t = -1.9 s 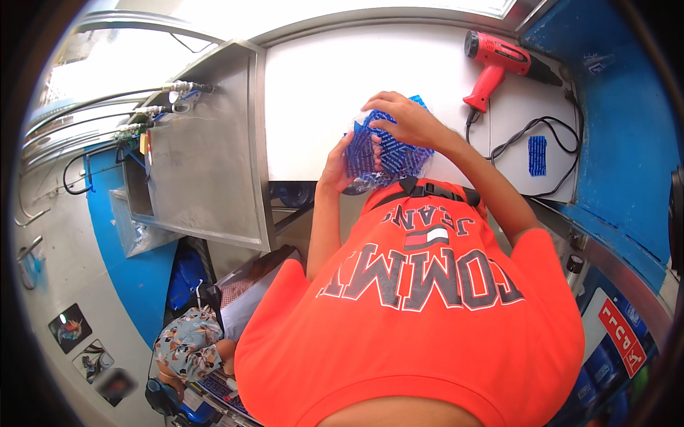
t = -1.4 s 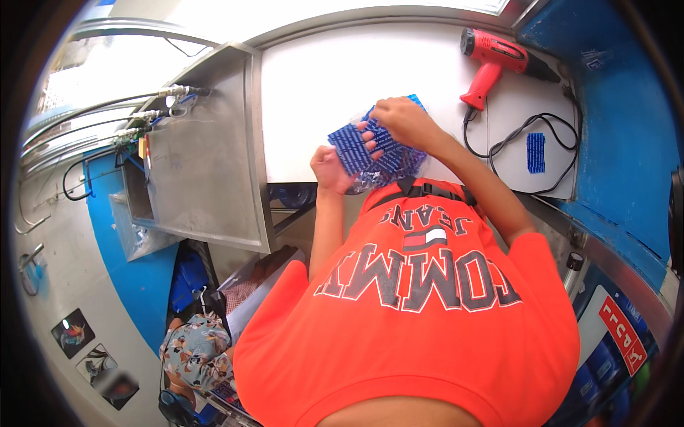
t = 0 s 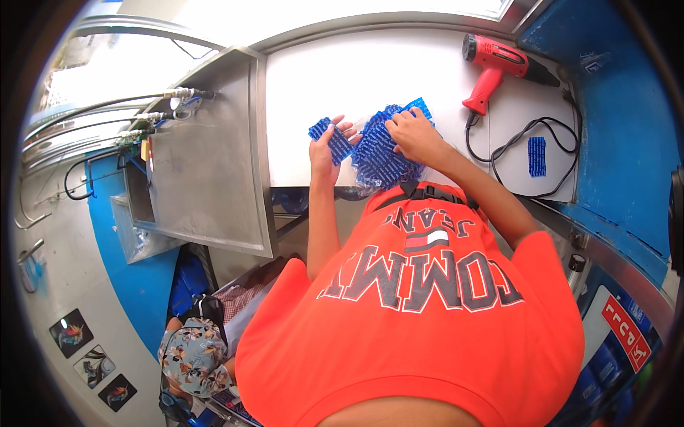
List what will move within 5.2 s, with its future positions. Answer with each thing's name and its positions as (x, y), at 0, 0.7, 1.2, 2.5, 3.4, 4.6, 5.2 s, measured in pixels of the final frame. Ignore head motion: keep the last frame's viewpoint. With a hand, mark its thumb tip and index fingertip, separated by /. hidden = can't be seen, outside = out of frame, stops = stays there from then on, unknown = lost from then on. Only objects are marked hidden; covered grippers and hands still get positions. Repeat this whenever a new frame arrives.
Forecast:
stack of blue plastic seals: (331, 140) (366, 147) (364, 162) (365, 148) (356, 135) (334, 136) (339, 136)
left hand: (329, 125)/(342, 118) (350, 111)/(386, 129) (336, 126)/(375, 132) (332, 115)/(380, 124) (332, 114)/(369, 111) (329, 120)/(342, 116) (333, 117)/(349, 119)
right hand: (395, 143)/(393, 127) (383, 145)/(372, 127) (363, 151)/(356, 131) (372, 134)/(367, 120) (371, 163)/(367, 150) (391, 147)/(385, 132) (385, 134)/(385, 126)

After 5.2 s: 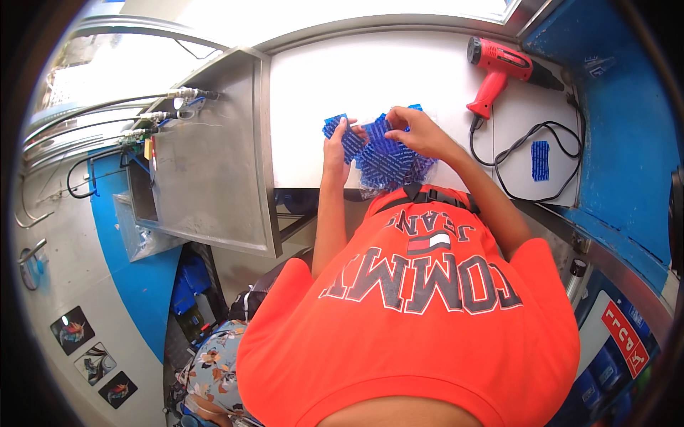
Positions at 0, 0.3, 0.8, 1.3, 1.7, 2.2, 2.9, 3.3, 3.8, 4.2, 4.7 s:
stack of blue plastic seals: (344, 138) (362, 140) (339, 141) (340, 143) (357, 142) (376, 163) (332, 139) (365, 143) (347, 143) (333, 139) (368, 162)
left hand: (338, 119)/(354, 121) (342, 114)/(377, 119) (325, 123)/(349, 122) (335, 128)/(351, 124) (337, 114)/(365, 123) (355, 114)/(392, 126) (330, 123)/(329, 108) (345, 113)/(376, 120) (336, 122)/(360, 115) (327, 121)/(339, 113) (354, 116)/(382, 129)
right hand: (390, 137)/(390, 128) (392, 119)/(388, 112) (384, 145)/(380, 131) (388, 139)/(388, 133) (385, 128)/(381, 123) (381, 151)/(369, 152) (394, 157)/(387, 143) (391, 145)/(385, 140) (381, 129)/(382, 110) (396, 157)/(391, 142) (378, 159)/(365, 148)

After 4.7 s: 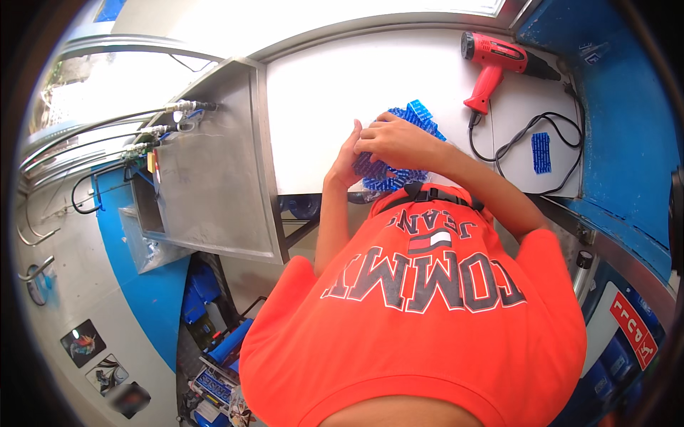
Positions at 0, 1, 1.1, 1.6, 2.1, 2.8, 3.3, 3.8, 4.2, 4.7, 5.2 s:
stack of blue plastic seals: (368, 164) (362, 154) (365, 155) (333, 148) (361, 152) (360, 160) (338, 154) (353, 150) (360, 148) (366, 159) (358, 169)
left hand: (351, 120)/(380, 131) (336, 118)/(372, 128) (335, 118)/(373, 126) (339, 139)/(332, 114) (340, 118)/(374, 126) (327, 128)/(372, 126) (328, 135)/(341, 125) (336, 124)/(358, 120) (342, 118)/(369, 120) (349, 122)/(379, 131) (353, 154)/(364, 134)
right hand: (377, 162)/(364, 151) (378, 148)/(356, 135) (374, 145)/(355, 130) (400, 166)/(393, 151) (384, 153)/(367, 137) (370, 166)/(364, 162) (398, 160)/(389, 141) (385, 135)/(381, 114) (379, 144)/(370, 103) (381, 149)/(349, 120) (385, 137)/(372, 122)

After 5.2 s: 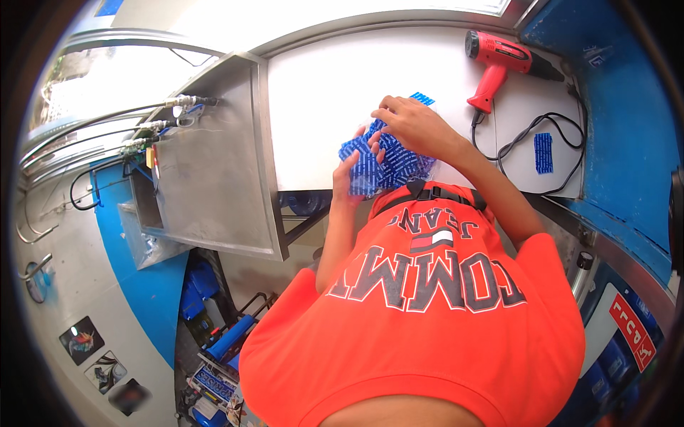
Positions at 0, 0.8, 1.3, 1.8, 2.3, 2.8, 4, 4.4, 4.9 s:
stack of blue plastic seals: (360, 165) (344, 149) (378, 156) (343, 153) (351, 145) (374, 152) (347, 147) (372, 151) (369, 155)
blue plastic seal: hidden hidden hidden hidden (381, 133) (394, 106) (390, 135) (379, 139) (375, 143)
left hand: (355, 150)/(366, 130) (327, 124)/(355, 123) (358, 118)/(394, 127) (341, 140)/(351, 126) (342, 121)/(362, 122) (382, 139)/(391, 137) (348, 127)/(346, 115) (345, 115)/(386, 122) (353, 119)/(390, 131)
right hand: (388, 134)/(375, 119) (392, 132)/(385, 122) (388, 146)/(379, 132) (401, 154)/(395, 139) (399, 127)/(393, 118) (398, 113)/(393, 100) (404, 140)/(398, 131) (395, 140)/(384, 125) (397, 141)/(385, 131)

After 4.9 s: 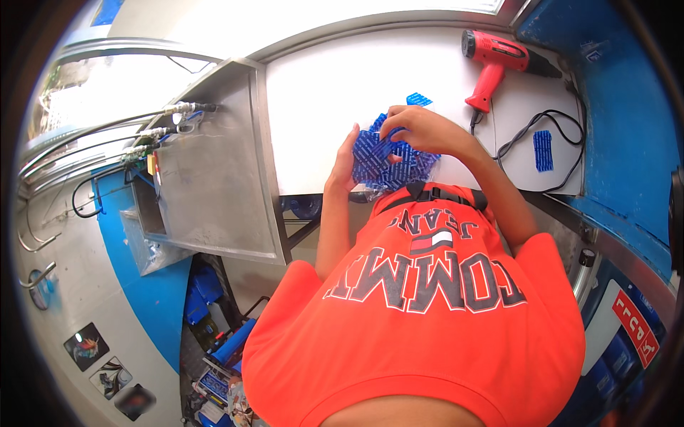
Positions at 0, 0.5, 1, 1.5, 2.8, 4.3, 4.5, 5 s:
stack of blue plastic seals: (369, 158) (376, 167) (378, 172) (380, 163) (335, 165) (354, 153) (361, 152) (373, 157)
blue plastic seal: hidden hidden hidden hidden hidden (397, 132) (398, 130) (382, 144)
left hand: (351, 122)/(388, 133) (346, 126)/(393, 144) (347, 125)/(398, 150) (383, 139)/(394, 140) (334, 148)/(340, 144) (336, 132)/(366, 132) (347, 128)/(373, 128) (358, 130)/(385, 134)
right hand: (396, 143)/(384, 134) (379, 154)/(373, 140) (374, 156)/(372, 150) (377, 134)/(375, 132) (395, 151)/(389, 141) (401, 132)/(397, 123) (399, 133)/(392, 123) (388, 147)/(382, 141)

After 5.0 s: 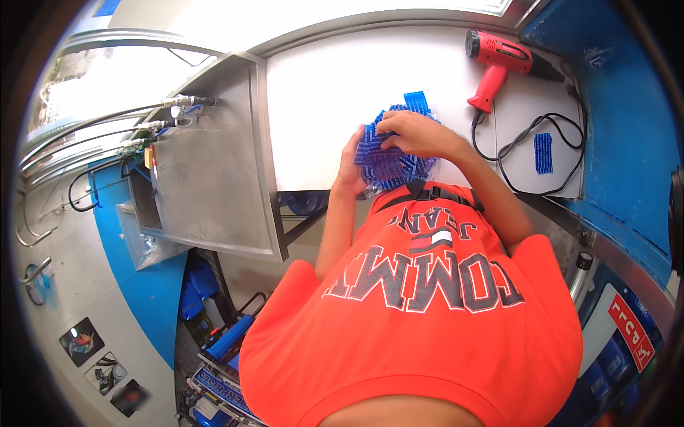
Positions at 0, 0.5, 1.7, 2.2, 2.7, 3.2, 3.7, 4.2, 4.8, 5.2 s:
stack of blue plastic seals: (373, 155) (377, 159) (381, 154) (370, 146) (379, 149) (375, 149) (372, 146) (380, 152) (367, 142) (377, 149)
blue plastic seal: (383, 142) (386, 151) (397, 128) (394, 134) (378, 111) (383, 107) (376, 127) (386, 134) hidden hidden
left hand: (359, 127)/(386, 132) (360, 126)/(386, 131) (382, 134)/(391, 131) (359, 120)/(379, 119) (378, 127)/(389, 125) (351, 121)/(389, 123) (346, 123)/(383, 122) (360, 127)/(389, 130) (381, 138)/(382, 122) (372, 132)/(384, 127)
right hand: (389, 145)/(383, 139) (385, 138)/(373, 129) (403, 124)/(401, 110) (396, 135)/(410, 131) (390, 127)/(392, 116) (393, 122)/(392, 115) (388, 146)/(387, 134) (395, 139)/(399, 130) (398, 142)/(399, 126) (387, 137)/(391, 128)

